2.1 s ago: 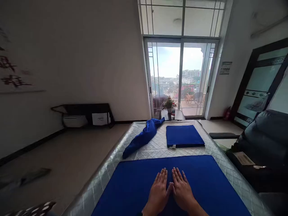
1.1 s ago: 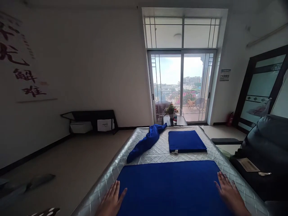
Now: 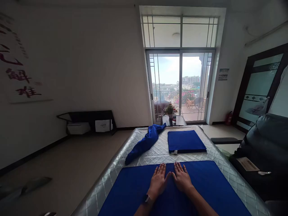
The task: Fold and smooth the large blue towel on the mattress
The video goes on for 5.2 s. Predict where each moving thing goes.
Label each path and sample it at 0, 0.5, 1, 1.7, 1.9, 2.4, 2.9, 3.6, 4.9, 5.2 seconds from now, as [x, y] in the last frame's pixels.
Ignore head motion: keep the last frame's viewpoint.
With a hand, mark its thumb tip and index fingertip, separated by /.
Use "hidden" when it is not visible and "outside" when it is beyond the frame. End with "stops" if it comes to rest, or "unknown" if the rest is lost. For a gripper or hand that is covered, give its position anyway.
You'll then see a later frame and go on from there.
left hand: [169, 174]/[166, 164] [132, 175]/[129, 168] [131, 173]/[126, 167] [127, 175]/[127, 168] stops
right hand: [173, 173]/[174, 164] [211, 171]/[210, 164] [213, 171]/[212, 164] stops

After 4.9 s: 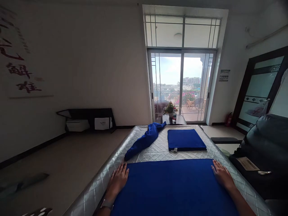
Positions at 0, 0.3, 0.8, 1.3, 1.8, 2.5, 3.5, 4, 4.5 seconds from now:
left hand: [126, 172]/[127, 165] [126, 171]/[127, 164] [165, 167]/[165, 161] [173, 169]/[172, 162] [136, 172]/[142, 164] [129, 171]/[128, 164] [163, 167]/[162, 160] [173, 171]/[172, 163] [131, 171]/[131, 163]
right hand: [213, 168]/[213, 161] [214, 168]/[213, 161] [174, 174]/[175, 167] [172, 171]/[170, 162] [198, 168]/[198, 160] [213, 167]/[212, 161] [178, 167]/[176, 160] [172, 171]/[171, 162] [210, 168]/[210, 161]

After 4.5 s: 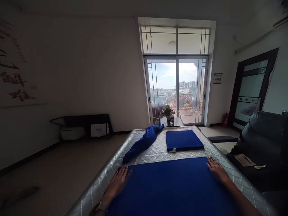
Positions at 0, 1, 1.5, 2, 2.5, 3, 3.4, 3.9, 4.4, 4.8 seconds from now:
left hand: [130, 173]/[130, 166] [127, 171]/[123, 166] [172, 172]/[171, 164] [173, 173]/[170, 165] [134, 177]/[132, 169] [121, 179]/[119, 172] [124, 174]/[122, 169] [170, 169]/[168, 162] [168, 169]/[165, 162] [128, 172]/[126, 165]
right hand: [208, 166]/[207, 159] [211, 164]/[209, 157] [172, 170]/[171, 163] [172, 173]/[172, 164] [205, 167]/[206, 160] [213, 168]/[214, 160] [211, 166]/[209, 159] [168, 170]/[167, 162] [173, 168]/[174, 161] [210, 164]/[210, 158]

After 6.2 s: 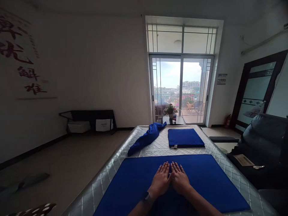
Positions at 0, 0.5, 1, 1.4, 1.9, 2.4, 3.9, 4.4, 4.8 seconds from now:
left hand: [172, 173]/[171, 163] [172, 174]/[170, 164] [146, 178]/[145, 168] [123, 184]/[122, 173] [124, 182]/[122, 173] [175, 193]/[174, 177] unknown
right hand: [170, 173]/[169, 163] [171, 173]/[171, 164] [197, 173]/[198, 164] [216, 175]/[215, 166] [218, 174]/[217, 166] [170, 192]/[169, 178] [232, 195]/[228, 183] [177, 167]/[174, 163] [171, 163]/[170, 156]

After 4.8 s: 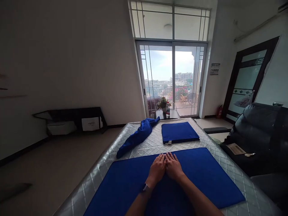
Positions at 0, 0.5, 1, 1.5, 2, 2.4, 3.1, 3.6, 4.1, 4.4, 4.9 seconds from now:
left hand: [165, 161]/[166, 156] [163, 163]/[160, 156] [141, 165]/[139, 158] [122, 166]/[118, 161] [121, 165]/[118, 161] [145, 160]/[146, 156] [164, 164]/[163, 157] [124, 166]/[122, 160] [121, 166]/[116, 161] [122, 166]/[116, 161] [162, 168]/[161, 160]
right hand: [165, 163]/[164, 155] [170, 160]/[172, 153] [191, 157]/[192, 150] [204, 155]/[205, 149] [206, 155]/[205, 149] [187, 157]/[184, 153] [167, 163]/[167, 155] [204, 155]/[205, 149] [205, 155]/[206, 149] [205, 154]/[206, 148] [170, 167]/[169, 158]

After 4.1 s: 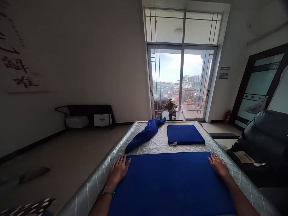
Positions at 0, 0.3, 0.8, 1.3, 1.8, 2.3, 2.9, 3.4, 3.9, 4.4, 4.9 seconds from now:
left hand: [129, 161]/[124, 156] [129, 161]/[124, 156] [167, 167]/[166, 159] [171, 172]/[168, 162] [134, 178]/[136, 167] unknown
right hand: [210, 159]/[211, 153] [210, 159]/[211, 153] [174, 166]/[174, 158] [171, 172]/[172, 162] [207, 172]/[207, 163] [218, 173]/[218, 165] [186, 175]/[184, 166] [170, 181]/[171, 169] [189, 181]/[190, 169] [217, 184]/[214, 179] [198, 181]/[195, 172]

